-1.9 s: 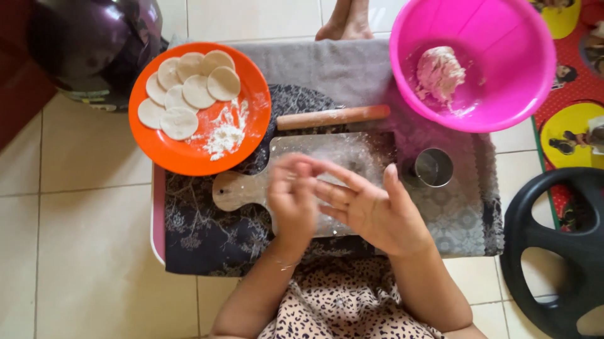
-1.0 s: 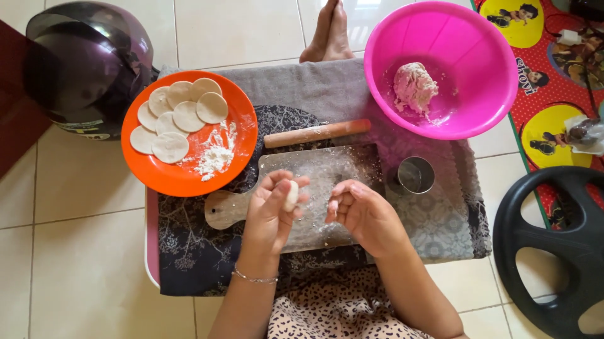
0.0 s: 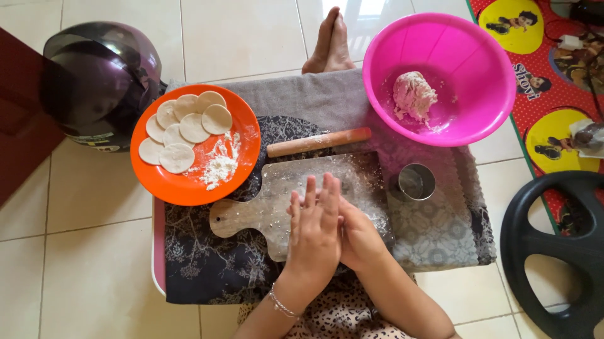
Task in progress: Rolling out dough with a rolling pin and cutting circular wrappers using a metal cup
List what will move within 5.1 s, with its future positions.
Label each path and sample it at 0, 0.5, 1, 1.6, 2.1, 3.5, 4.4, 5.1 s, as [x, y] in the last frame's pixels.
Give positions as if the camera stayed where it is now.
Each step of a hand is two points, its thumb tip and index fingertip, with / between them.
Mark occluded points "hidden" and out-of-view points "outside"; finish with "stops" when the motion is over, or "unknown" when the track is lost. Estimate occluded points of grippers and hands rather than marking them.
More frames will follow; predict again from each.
small piece of white dough: [349, 196] [377, 193] [394, 195] [379, 188] [366, 183] hidden hidden hidden
left hand: [333, 217]/[334, 183] [267, 202]/[258, 182] [264, 205]/[266, 188] [260, 203]/[267, 187] [258, 201]/[266, 187] [259, 200]/[273, 191] stops
right hand: [336, 196]/[308, 193] [360, 186]/[357, 186] [419, 172]/[391, 204] [408, 173]/[395, 212] [369, 183]/[356, 172] [393, 171]/[381, 213] [415, 172]/[393, 216] [375, 182]/[364, 181]

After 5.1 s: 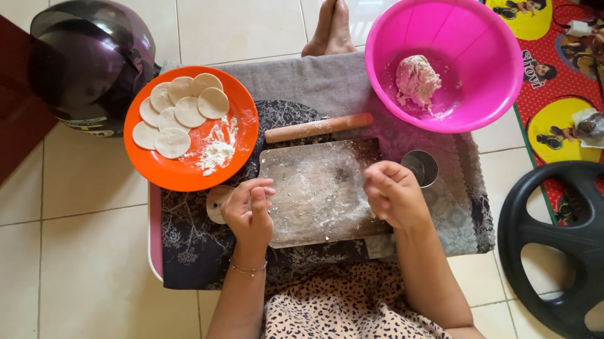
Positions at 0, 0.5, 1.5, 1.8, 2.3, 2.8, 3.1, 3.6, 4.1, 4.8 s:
small piece of white dough: hidden [367, 180] [366, 173] [379, 177] [378, 179] [377, 182] [374, 187] [369, 196] hidden hidden
right hand: [377, 171]/[366, 170] [364, 178]/[354, 179] [371, 173]/[366, 164] [368, 172]/[362, 174] [431, 154]/[404, 194] [391, 161]/[365, 171] [392, 157]/[380, 189] [371, 184]/[359, 174] [423, 156]/[404, 200] [382, 166]/[373, 169]

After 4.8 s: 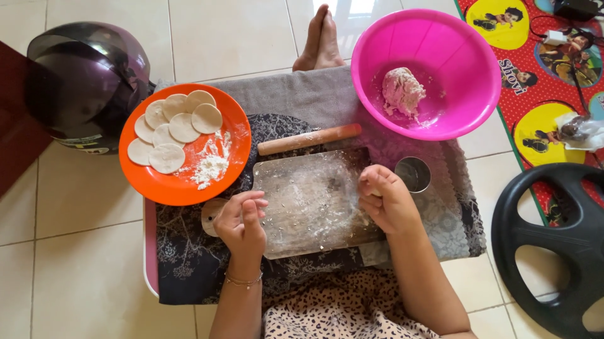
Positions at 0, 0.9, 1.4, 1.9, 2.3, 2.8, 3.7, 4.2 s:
small piece of white dough: hidden [359, 185] [362, 189] [364, 194] hidden hidden [286, 204] hidden
left hand: [249, 199]/[266, 195] [250, 199]/[266, 194] [249, 197]/[266, 193] [252, 198]/[267, 194] [251, 198]/[267, 194] [337, 224]/[333, 201] [273, 196]/[280, 191] [234, 195]/[250, 235]
right hand: [372, 172]/[363, 176] [370, 174]/[347, 170] [412, 158]/[393, 201] [371, 185]/[348, 179] [403, 170]/[399, 214] [360, 196]/[309, 199] [385, 187]/[348, 188] [386, 189]/[352, 200]

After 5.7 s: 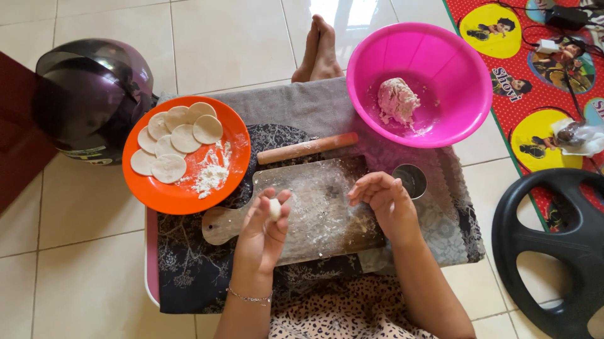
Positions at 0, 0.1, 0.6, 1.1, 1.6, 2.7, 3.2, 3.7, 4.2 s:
small piece of white dough: [274, 209] [264, 214] [262, 219] [259, 224] hidden hidden [282, 224] [270, 224] [255, 223]
left hand: [263, 198]/[270, 193] [252, 195]/[267, 197] [229, 196]/[247, 229] [241, 198]/[260, 211] [230, 204]/[243, 244] [238, 209]/[253, 244] [278, 223]/[283, 198] [262, 222]/[273, 210] [246, 212]/[261, 213]
right hand: [403, 178]/[358, 182] [403, 178]/[358, 183] [404, 176]/[358, 183] [402, 178]/[357, 184] [401, 180]/[359, 190] [414, 177]/[361, 189] [411, 178]/[361, 191] [372, 199]/[341, 187] [305, 286]/[277, 263]

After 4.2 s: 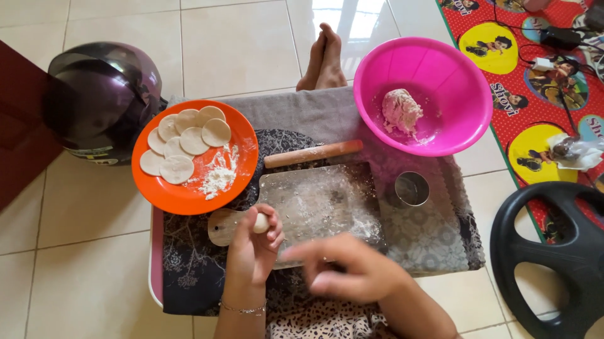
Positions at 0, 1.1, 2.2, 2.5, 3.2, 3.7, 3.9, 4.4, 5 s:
small piece of white dough: [261, 222] [320, 219] [365, 218] [365, 219] [365, 222] [372, 225] [369, 218] [373, 217] [339, 215]
left hand: [253, 211]/[267, 213] [292, 222]/[317, 203] [244, 208]/[270, 205] [245, 208]/[268, 206] [246, 207]/[266, 206] [247, 212]/[267, 208] [245, 211]/[264, 208] [250, 214]/[269, 212] [250, 214]/[269, 211]
right hand: [314, 284]/[286, 260] [323, 232]/[322, 205] [369, 204]/[353, 206] [395, 187]/[384, 225] [363, 200]/[360, 213] [373, 215]/[356, 212] [362, 213]/[357, 228] [386, 201]/[362, 216] [399, 195]/[392, 241]

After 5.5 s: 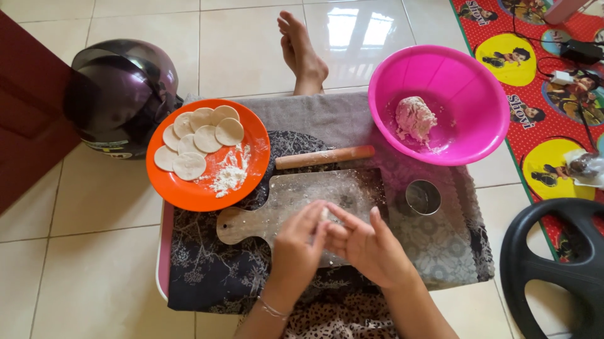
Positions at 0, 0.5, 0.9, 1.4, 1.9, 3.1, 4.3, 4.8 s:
small piece of white dough: [324, 215] [308, 216] [296, 217] [300, 215] [303, 212] [334, 220] [331, 215] [335, 206]
left hand: [322, 223]/[324, 201] [246, 204]/[267, 235] [287, 208]/[296, 199] [247, 198]/[259, 239] [293, 203]/[299, 196] [332, 212]/[342, 200] [337, 214]/[329, 193] [334, 211]/[325, 192]
right hand: [375, 208]/[324, 205] [377, 229]/[341, 237] [384, 223]/[346, 227] [387, 218]/[353, 226] [388, 213]/[354, 218] [334, 230]/[331, 196] [337, 213]/[336, 206] [333, 206]/[340, 217]

